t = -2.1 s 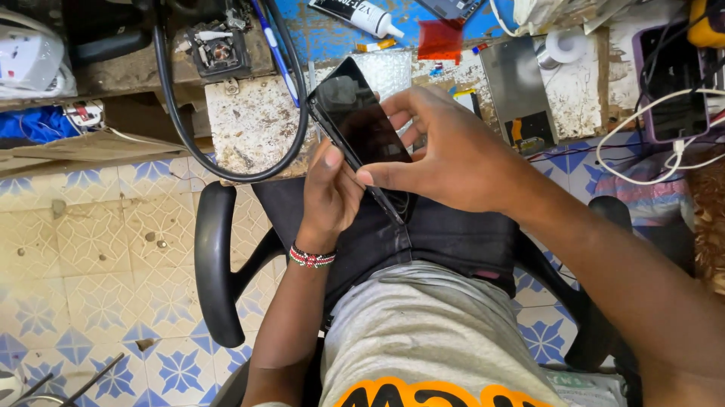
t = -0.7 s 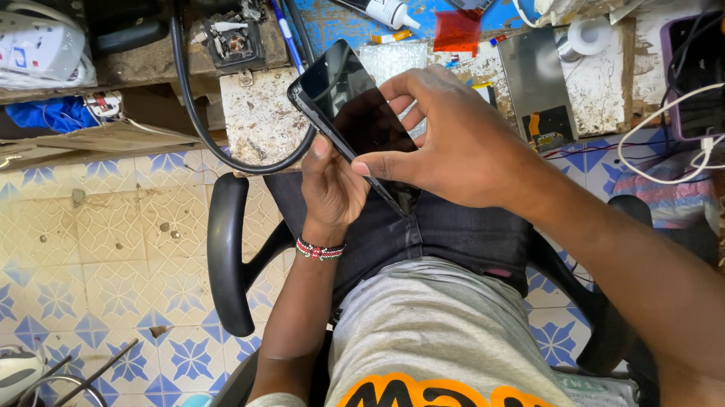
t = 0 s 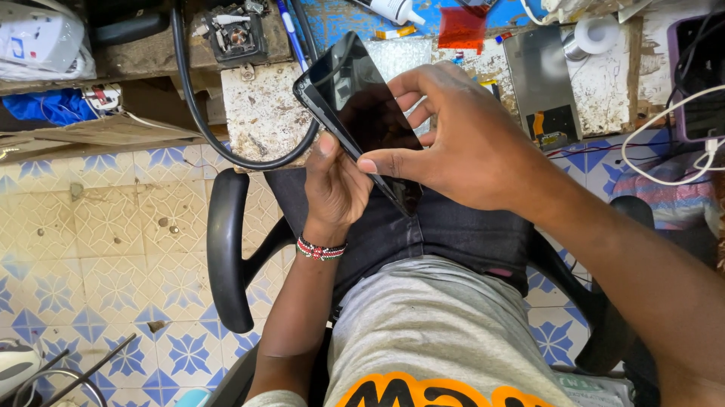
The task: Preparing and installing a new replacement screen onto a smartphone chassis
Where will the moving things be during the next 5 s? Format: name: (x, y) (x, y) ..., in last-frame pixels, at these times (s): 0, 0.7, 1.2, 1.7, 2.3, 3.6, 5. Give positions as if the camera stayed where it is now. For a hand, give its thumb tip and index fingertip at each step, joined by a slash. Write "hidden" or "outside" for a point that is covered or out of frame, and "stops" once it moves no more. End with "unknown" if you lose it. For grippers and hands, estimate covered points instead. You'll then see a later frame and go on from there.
black smartphone with replacement screen: (360, 115) (366, 121) (367, 127) (369, 135) (371, 157) (359, 195) (362, 210)
left hand: (330, 135)/(356, 95) (340, 142)/(370, 99) (353, 160)/(379, 101) (359, 171)/(378, 111) (355, 206)/(376, 114) (344, 182)/(344, 138) (277, 187)/(290, 150)
right hand: (364, 164)/(388, 97) (367, 177)/(386, 104) (380, 192)/(388, 113) (379, 201)/(386, 113) (386, 222)/(384, 121) (371, 230)/(414, 159) (445, 251)/(436, 249)

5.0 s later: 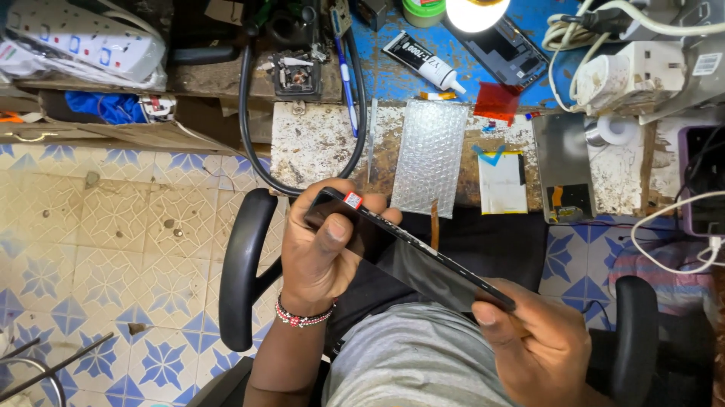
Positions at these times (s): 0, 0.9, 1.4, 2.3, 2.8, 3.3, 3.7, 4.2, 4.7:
black smartphone with replacement screen: (408, 256) (386, 288) (377, 299) (395, 283) (396, 287) (425, 250) (422, 251) (428, 270) (434, 279)
left hand: (340, 224)/(350, 190) (365, 266)/(378, 235) (345, 266)/(361, 265) (362, 288)/(416, 239) (358, 291)/(416, 246) (394, 224)/(394, 192) (402, 232)/(409, 195) (414, 262)/(422, 235) (424, 277)/(426, 249)
right hand: (480, 306)/(466, 302) (454, 331)/(456, 312) (452, 328)/(450, 321) (433, 333)/(429, 307) (424, 342)/(422, 326) (476, 337)/(492, 267) (495, 305)/(498, 276) (478, 314)/(489, 274) (453, 297)/(477, 271)

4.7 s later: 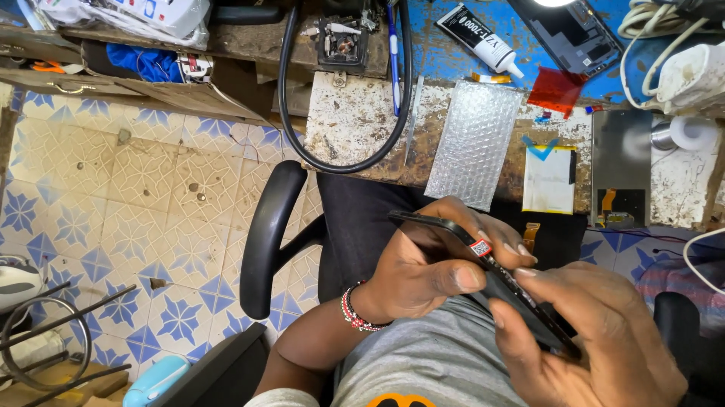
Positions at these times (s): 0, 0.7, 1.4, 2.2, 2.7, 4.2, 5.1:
black smartphone with replacement screen: (485, 278) (483, 275) (472, 271) (470, 248) (474, 291) (466, 274) (485, 299)
left hand: (477, 275)/(481, 245) (473, 279)/(477, 250) (465, 274)/(465, 246) (465, 259)/(476, 232) (450, 296)/(459, 248) (482, 268)/(518, 234) (503, 250)/(539, 237)
right hand: (500, 298)/(532, 275) (499, 301)/(518, 276) (492, 295)/(512, 281) (513, 290)/(518, 249) (515, 311)/(520, 286) (564, 288)/(562, 245) (620, 253)/(596, 265)

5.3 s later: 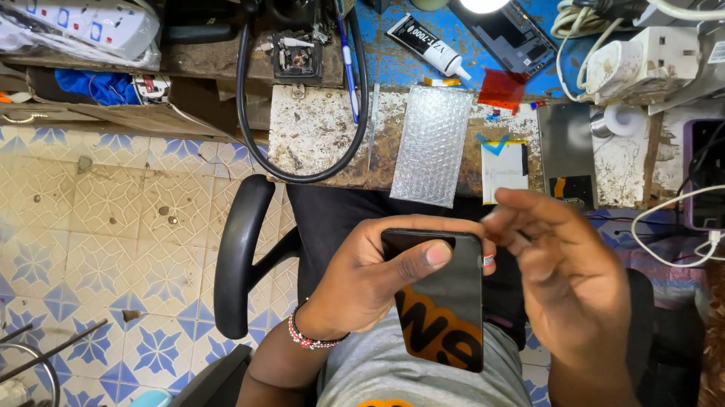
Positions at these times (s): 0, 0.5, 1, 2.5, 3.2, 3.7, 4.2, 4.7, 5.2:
black smartphone with replacement screen: (437, 298) (427, 275) (430, 286) (418, 299) (402, 275) (411, 258) (435, 267) (454, 285) (456, 234)
left hand: (445, 250)/(484, 231) (416, 220)/(451, 200) (369, 254)/(404, 232) (429, 323)/(428, 288) (371, 266)/(365, 230) (394, 253)/(386, 223) (447, 265)/(474, 214) (425, 264)/(458, 192) (389, 193)/(403, 157)
right hand: (537, 258)/(506, 196) (479, 289)/(460, 229) (457, 306)/(470, 283) (454, 332)/(470, 304) (465, 327)/(469, 299) (467, 306)/(469, 289) (534, 235)/(509, 217) (501, 226)/(488, 235) (526, 271)/(532, 241)

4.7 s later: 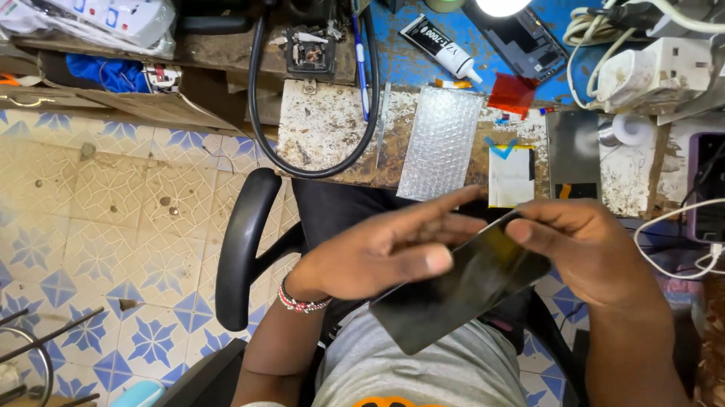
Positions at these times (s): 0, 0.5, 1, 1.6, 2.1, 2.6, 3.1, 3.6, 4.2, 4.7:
black smartphone with replacement screen: (467, 283) (471, 232) (471, 234) (436, 270) (444, 296) (446, 311) (463, 299) (466, 300) (464, 294) (459, 290)
left hand: (444, 259)/(477, 190) (409, 188)/(421, 154) (401, 197)/(409, 160) (457, 270)/(474, 227) (473, 303)/(487, 256) (483, 315)/(492, 281) (499, 308)/(520, 275) (497, 313)/(515, 284) (501, 312)/(521, 285) (491, 302)/(515, 293)
right hand: (514, 227)/(499, 236) (538, 273)/(544, 244) (541, 283)/(543, 248) (488, 277)/(481, 255) (481, 286)/(475, 260) (477, 311)/(469, 266) (522, 321)/(510, 237) (527, 294)/(473, 246) (511, 299)/(465, 258) (487, 292)/(455, 259)

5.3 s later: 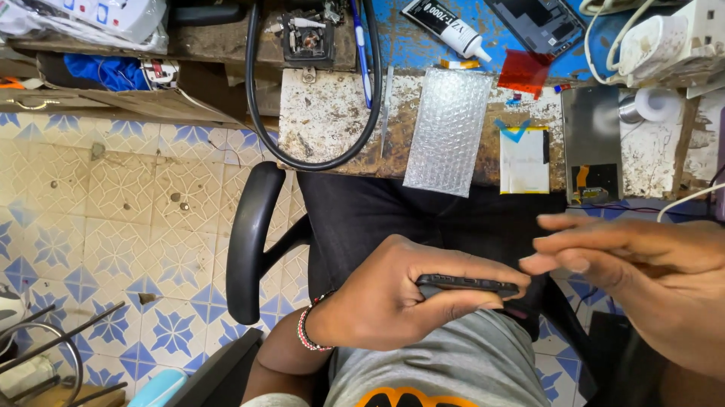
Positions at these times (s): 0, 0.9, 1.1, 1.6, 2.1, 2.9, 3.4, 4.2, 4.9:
black smartphone with replacement screen: (467, 285) (457, 294) (452, 290) (451, 303) (450, 306) (454, 289) (437, 268) (411, 255) (446, 287)
left hand: (496, 309)/(522, 279) (492, 310)/(522, 287) (490, 306)/(524, 282) (490, 331)/(511, 295) (481, 327)/(508, 299) (478, 271)/(503, 246) (420, 207)/(458, 186) (372, 196)/(407, 169) (376, 274)/(451, 208)
right hand: (564, 251)/(539, 242) (495, 296)/(475, 241) (537, 296)/(493, 255) (506, 319)/(466, 259) (504, 319)/(462, 262) (504, 281)/(450, 237) (570, 383)/(499, 312) (529, 359)/(514, 304) (487, 314)/(473, 291)

